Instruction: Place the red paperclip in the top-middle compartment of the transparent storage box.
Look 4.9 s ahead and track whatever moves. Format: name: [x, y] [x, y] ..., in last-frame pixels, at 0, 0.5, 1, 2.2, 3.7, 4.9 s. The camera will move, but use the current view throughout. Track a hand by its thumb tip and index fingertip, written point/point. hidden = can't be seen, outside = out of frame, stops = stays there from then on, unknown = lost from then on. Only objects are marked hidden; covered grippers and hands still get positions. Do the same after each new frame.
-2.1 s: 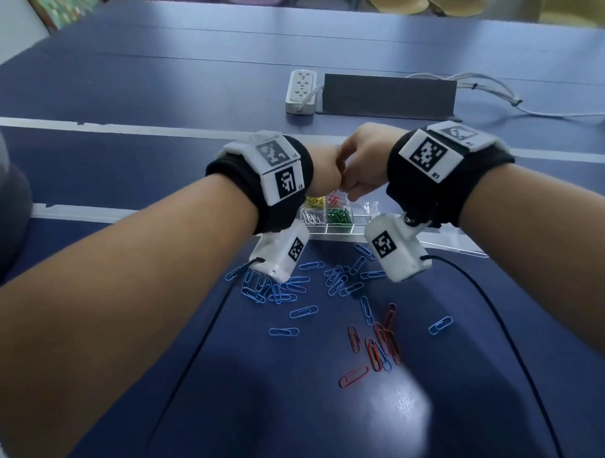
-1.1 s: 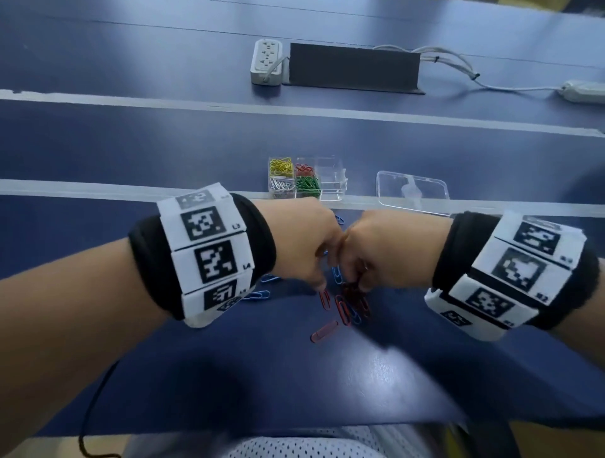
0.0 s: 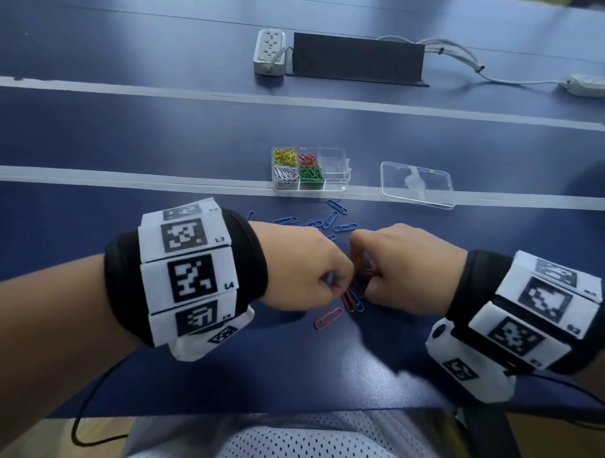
bunch of red paperclips: [351, 297] [308, 155] stops
red paperclip: [328, 318] [333, 301] hidden hidden hidden hidden
left hand: [329, 286]/[334, 299] [333, 279]/[341, 293] [333, 282]/[322, 282] [334, 256]/[322, 250] [315, 97]/[326, 105] [268, 222]/[262, 204]
right hand: [359, 279]/[356, 262] [376, 264]/[374, 257] [344, 252]/[385, 249] [355, 232]/[374, 242] [316, 133]/[312, 129] [286, 166]/[275, 177]

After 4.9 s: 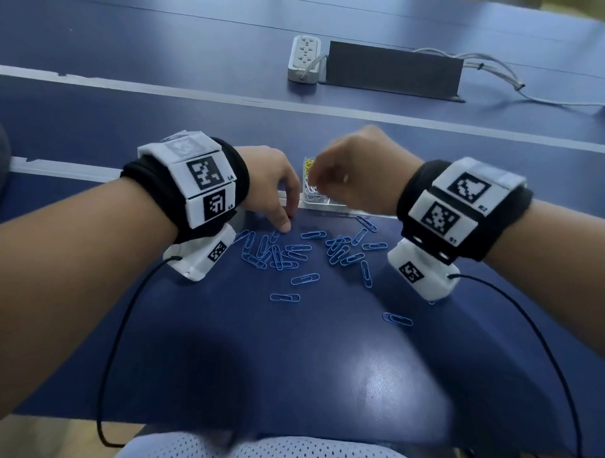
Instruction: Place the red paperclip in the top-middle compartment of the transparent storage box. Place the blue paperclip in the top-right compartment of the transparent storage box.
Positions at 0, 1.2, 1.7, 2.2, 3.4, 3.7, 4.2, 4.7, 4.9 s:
left hand: [297, 235]/[292, 216] [290, 231]/[277, 222] [268, 216]/[276, 209] [266, 248]/[243, 235] [278, 259]/[268, 242] [273, 242]/[269, 246] [323, 206]/[328, 208] [368, 145]/[382, 136] [371, 164]/[383, 151]
right hand: [322, 182]/[308, 191] [360, 240]/[347, 231] [357, 227]/[344, 224] [347, 204]/[341, 226] [340, 211]/[329, 228] [334, 237]/[339, 234] [363, 203]/[349, 213] [380, 167]/[364, 176] [384, 172]/[379, 177]

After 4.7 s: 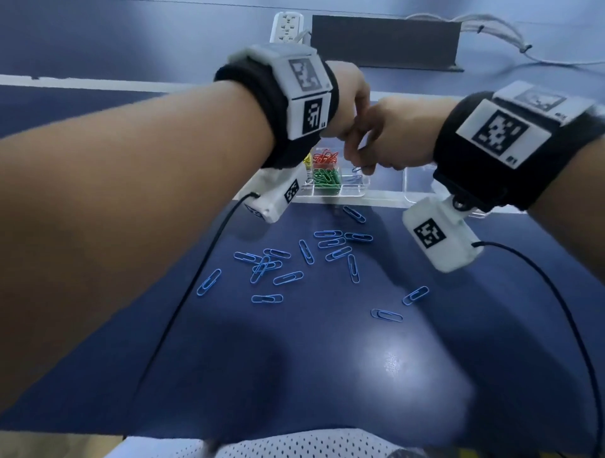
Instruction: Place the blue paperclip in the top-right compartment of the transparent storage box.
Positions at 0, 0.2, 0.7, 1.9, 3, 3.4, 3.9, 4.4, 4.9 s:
bunch of blue paperclips: [263, 263] [263, 263] [263, 263] [263, 263] [263, 263] [261, 265] [260, 247] [258, 249] [277, 227]
left hand: [351, 129]/[367, 118] [356, 150]/[369, 134] [339, 126]/[347, 119] [221, 287]/[203, 273] [227, 245]/[244, 260] [260, 254]/[239, 252] [257, 250]/[260, 243] [255, 255]/[260, 252] [272, 229]/[284, 233]
right hand: [363, 153]/[347, 164] [369, 159]/[363, 164] [356, 159]/[340, 150] [335, 129]/[311, 140] [269, 245]/[260, 248] [284, 238]/[266, 237] [275, 236]/[260, 237] [297, 246]/[292, 238] [332, 173]/[326, 176]

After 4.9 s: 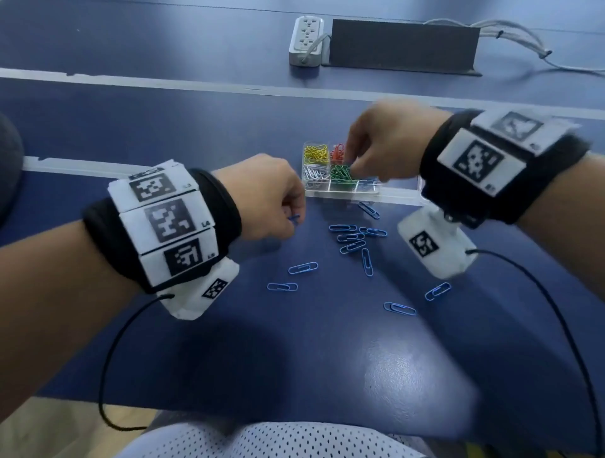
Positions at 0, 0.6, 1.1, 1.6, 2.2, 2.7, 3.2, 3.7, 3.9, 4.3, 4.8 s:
bunch of blue paperclips: [294, 218] [371, 152] [368, 166] stops
bunch of blue paperclips: [352, 236] [352, 236] [352, 236] [352, 236] [352, 236] [364, 237] [370, 173] stops
left hand: [290, 220]/[301, 225] [367, 147]/[379, 142] [362, 141]/[382, 138] [344, 222]/[337, 218] [357, 229]/[346, 225] [369, 250]/[354, 230] [353, 244]/[350, 234] [354, 213]/[356, 208] [370, 156]/[377, 153] [368, 148]/[373, 142] [330, 254]/[315, 243]
right hand: [349, 168]/[344, 171] [388, 146]/[376, 150] [409, 145]/[376, 140] [361, 209]/[362, 205] [385, 227]/[385, 218] [376, 234]/[363, 231] [385, 165]/[367, 163] [397, 192]/[378, 191] [393, 226]/[376, 226] [392, 279]/[362, 258] [386, 258]/[361, 254]

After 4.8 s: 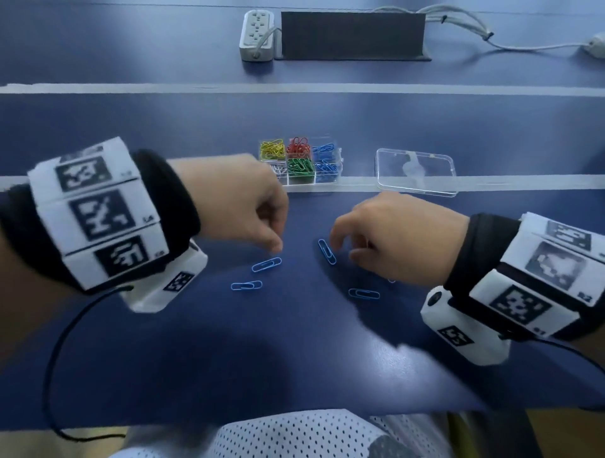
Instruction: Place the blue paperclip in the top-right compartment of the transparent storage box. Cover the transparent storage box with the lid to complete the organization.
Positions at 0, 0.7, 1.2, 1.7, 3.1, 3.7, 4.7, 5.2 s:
blue paperclip: [246, 285] [246, 285] [260, 287] hidden hidden hidden hidden hidden
left hand: [291, 248]/[275, 238] [260, 259]/[269, 264] [265, 285]/[276, 285] [360, 268]/[386, 281] [323, 125]/[339, 112] [329, 113]/[345, 110] [273, 195]/[272, 129] [274, 191]/[265, 138]
right hand: [346, 246]/[323, 245] [338, 251]/[323, 240] [406, 270]/[381, 278] [408, 264]/[394, 267] [354, 153]/[342, 157] [360, 133]/[340, 139] [361, 146]/[334, 146] [431, 206]/[417, 144]

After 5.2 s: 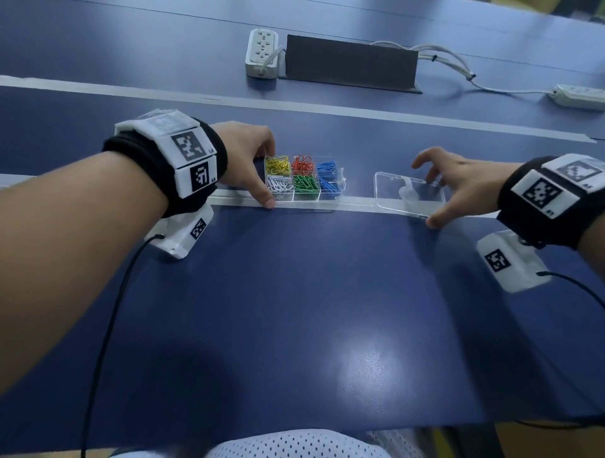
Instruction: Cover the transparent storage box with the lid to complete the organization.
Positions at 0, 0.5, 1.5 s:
transparent plastic lid: [409, 195] [296, 162] [300, 168]
right hand: [423, 228]/[412, 170] [318, 189]/[307, 146] [321, 197]/[312, 152]

